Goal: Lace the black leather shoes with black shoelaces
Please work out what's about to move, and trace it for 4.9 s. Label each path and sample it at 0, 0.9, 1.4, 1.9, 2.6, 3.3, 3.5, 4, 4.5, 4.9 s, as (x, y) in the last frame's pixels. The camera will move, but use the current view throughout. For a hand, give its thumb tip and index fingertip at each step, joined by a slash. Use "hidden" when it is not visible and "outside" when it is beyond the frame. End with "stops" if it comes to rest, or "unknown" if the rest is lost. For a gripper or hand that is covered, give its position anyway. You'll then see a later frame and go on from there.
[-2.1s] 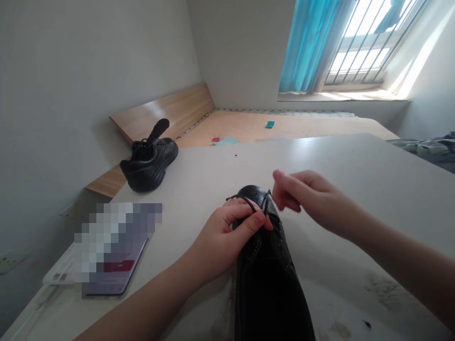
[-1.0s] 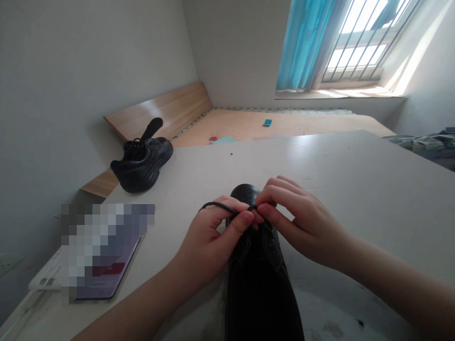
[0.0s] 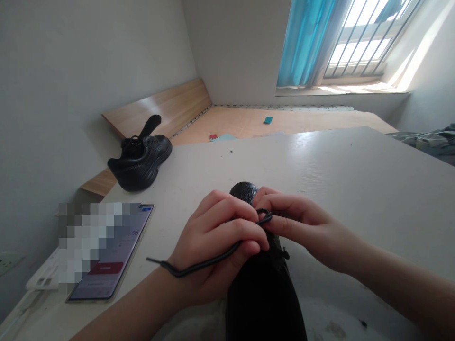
black shoelace: (259, 223) (250, 213) (252, 219) (252, 221) (254, 223) (255, 222) (258, 225) (256, 216) (255, 214) (252, 222)
left hand: (257, 246)/(265, 249) (247, 228)/(247, 235) (220, 200)/(211, 234) (210, 195)/(202, 172) (241, 236)/(228, 254) (241, 218)/(241, 251) (241, 220)/(255, 227) (258, 218)/(247, 219) (254, 214)/(258, 215) (260, 229)/(259, 222)
right hand: (257, 219)/(263, 232) (264, 209)/(245, 205) (300, 167)/(313, 206) (272, 182)/(271, 162) (265, 229)/(281, 241) (287, 217)/(282, 237) (290, 229)/(278, 231) (260, 225)/(259, 230) (253, 226)/(259, 232) (258, 220)/(257, 219)

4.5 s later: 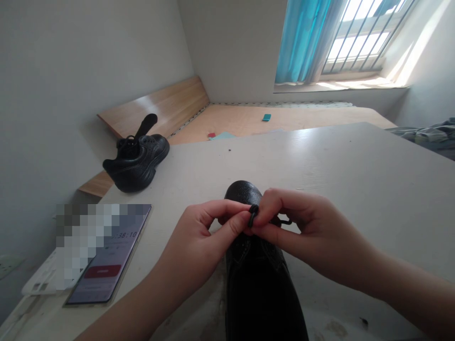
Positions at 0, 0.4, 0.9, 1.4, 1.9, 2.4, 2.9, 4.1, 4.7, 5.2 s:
black shoelace: (254, 213) (251, 221) (253, 217) (254, 222) (266, 219) (257, 225) (251, 225) (256, 221) (254, 220) (255, 224)
left hand: (253, 214)/(256, 215) (258, 229)/(258, 222) (251, 213)/(256, 219) (253, 221)/(257, 214) (247, 226)/(263, 227) (248, 231)/(252, 231) (246, 228)/(233, 246) (233, 222)/(238, 231) (231, 226)/(219, 238) (229, 248)/(218, 262)
right hand: (251, 227)/(258, 232) (256, 220)/(255, 219) (254, 216)/(266, 229) (267, 226)/(258, 237) (259, 226)/(261, 231) (250, 224)/(255, 234) (251, 217)/(260, 231) (259, 202)/(266, 222) (268, 200)/(275, 214) (265, 201)/(270, 211)

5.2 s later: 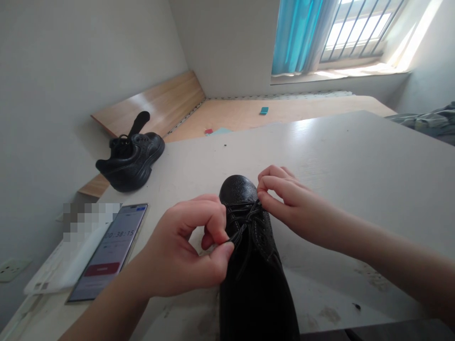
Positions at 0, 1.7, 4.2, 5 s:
black leather shoe: (254, 265) (421, 131) (397, 131) (397, 131)
black shoelace: (250, 217) (431, 101) (419, 96) (419, 96)
black leather shoe: (129, 163) (129, 163) (269, 263) (261, 253)
black shoelace: (122, 140) (122, 140) (245, 198) (274, 205)
black insole: (139, 123) (139, 123) (245, 175) (256, 192)
left hand: (220, 241)/(208, 255) (227, 202)/(221, 229) (254, 251)/(275, 239) (226, 190)/(237, 185)
right hand: (258, 194)/(264, 204) (443, 140)/outside (369, 160)/(367, 126) (262, 156)/(284, 180)

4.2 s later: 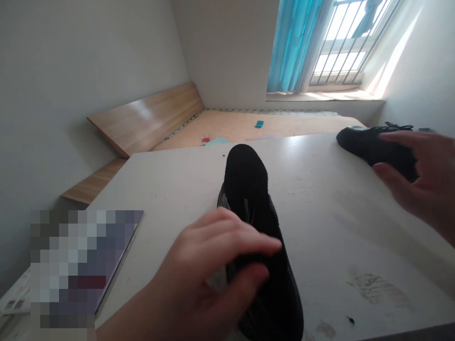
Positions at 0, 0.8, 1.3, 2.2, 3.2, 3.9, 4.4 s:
black leather shoe: (269, 275) (260, 265) (257, 265) (257, 273) (263, 262) stops
black shoelace: (248, 210) (276, 218) (320, 181) (292, 181) (292, 181) hidden hidden
black insole: (249, 189) (255, 204) (258, 217) (242, 208) (246, 215) (267, 178) hidden
left hand: (256, 263)/(276, 250) (226, 201)/(236, 197) (226, 203)/(241, 198) (221, 207)/(213, 218) (221, 206)/(210, 172) (211, 202)/(215, 194) (206, 198)/(216, 176)
right hand: (354, 178)/(350, 147) (264, 172)/(283, 195) (291, 166)/(301, 168) (273, 243)/(245, 254) (252, 206)/(234, 209) (270, 165)/(272, 173) unknown

